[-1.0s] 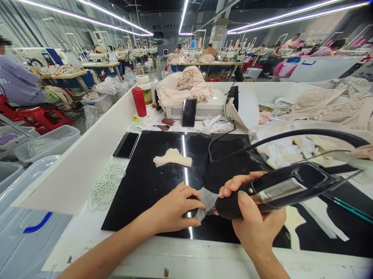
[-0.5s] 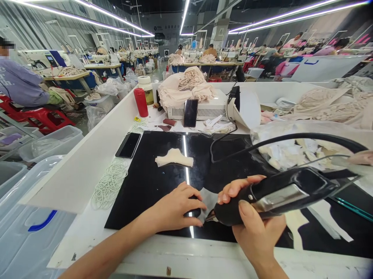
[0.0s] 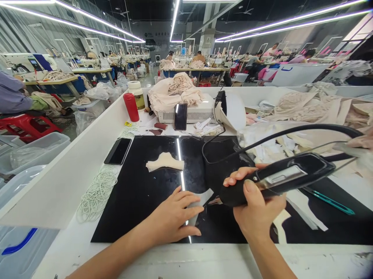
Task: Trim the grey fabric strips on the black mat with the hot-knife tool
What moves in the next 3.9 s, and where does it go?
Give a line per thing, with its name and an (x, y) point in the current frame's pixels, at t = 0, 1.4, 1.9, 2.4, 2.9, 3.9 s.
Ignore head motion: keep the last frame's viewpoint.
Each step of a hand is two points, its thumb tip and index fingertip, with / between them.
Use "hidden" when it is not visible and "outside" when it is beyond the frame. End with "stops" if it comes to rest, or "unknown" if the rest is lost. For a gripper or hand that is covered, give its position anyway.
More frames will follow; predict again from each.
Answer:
black hot-knife tool: (274, 180) (272, 170) (267, 162) (296, 168) stops
sheer grey fabric piece: (199, 204) (199, 205) (196, 202) (190, 204) (172, 166) hidden
left hand: (201, 239)/(205, 212) (190, 208)/(194, 196) (184, 203)/(188, 202) (186, 198)/(188, 197) (167, 167)/(168, 156) (178, 172)/(182, 168)
right hand: (241, 177)/(257, 168) (240, 167)/(257, 162) (245, 170)/(255, 162) (194, 191)/(191, 183) (180, 170)/(179, 173) (226, 221)/(223, 225)

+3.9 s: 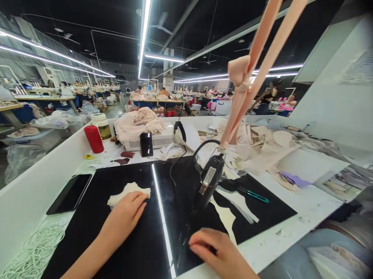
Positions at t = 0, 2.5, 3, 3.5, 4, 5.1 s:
sheer grey fabric piece: hidden (199, 256) (176, 245) (166, 238) (167, 229) (166, 230)
left hand: (144, 203)/(149, 197) (196, 237)/(191, 240) (176, 227)/(171, 232) (164, 222)/(163, 226) (155, 218)/(157, 217) (155, 219)/(157, 219)
right hand: (193, 245)/(191, 250) (204, 238)/(197, 239) (192, 238)/(191, 241) (184, 237)/(184, 246) (225, 212)/(221, 215) (243, 188)/(243, 188)

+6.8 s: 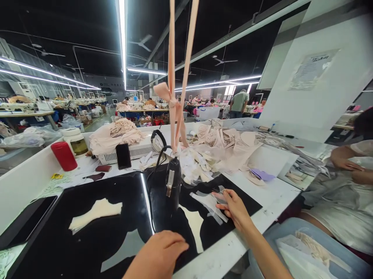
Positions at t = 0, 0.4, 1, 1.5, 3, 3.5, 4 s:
sheer grey fabric piece: (218, 198) (218, 199) (228, 203) (211, 228) (187, 268) outside outside
left hand: (170, 254)/(190, 251) (203, 214)/(215, 204) (206, 216)/(217, 208) (214, 220)/(206, 225) (190, 253)/(184, 256) (160, 277)/outside (136, 265)/(131, 272)
right hand: (221, 189)/(218, 190) (220, 189)/(222, 195) (235, 192)/(229, 195) (213, 217)/(207, 223) unknown

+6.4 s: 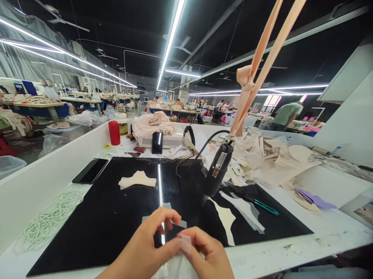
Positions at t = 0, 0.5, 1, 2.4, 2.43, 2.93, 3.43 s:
sheer grey fabric piece: (181, 260) (174, 237) (168, 227) (168, 218) (168, 218) (168, 217) (169, 215)
left hand: (180, 240)/(180, 230) (172, 235)/(165, 238) (170, 219)/(168, 225) (163, 217)/(160, 219) (163, 216)/(160, 219) (161, 212)/(160, 216) (172, 223)/(172, 220)

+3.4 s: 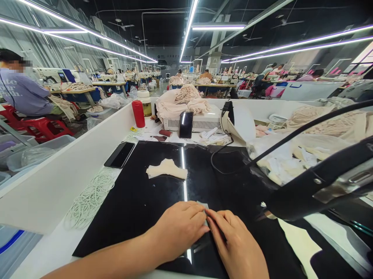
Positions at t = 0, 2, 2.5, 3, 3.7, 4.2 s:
black hot-knife tool: (325, 184) (325, 184) (296, 176) (268, 174) (271, 173) (263, 172)
sheer grey fabric piece: (203, 212) (216, 230) stops
sheer grey fabric piece: (204, 216) (217, 232) stops
left hand: (208, 228)/(207, 222) (219, 248)/(208, 230) (219, 248)/(208, 229) (220, 252)/(210, 231) stops

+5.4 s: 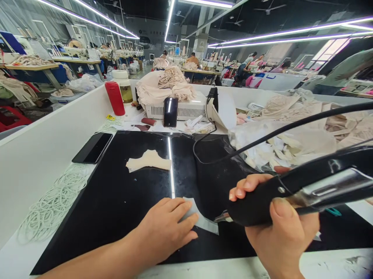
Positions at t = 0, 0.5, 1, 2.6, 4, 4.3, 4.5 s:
black hot-knife tool: (306, 188) (329, 199) (308, 196) (313, 197) (281, 186) (256, 186) (269, 185)
left hand: (198, 234)/(196, 218) (197, 234)/(196, 216) (197, 234)/(196, 218) (212, 249)/(212, 229) unknown
right hand: (266, 191)/(274, 170) (298, 205)/(295, 179) (271, 202)/(281, 180) (274, 202)/(284, 180) (266, 219)/(283, 191) (230, 204)/(255, 188) (226, 194)/(242, 177)

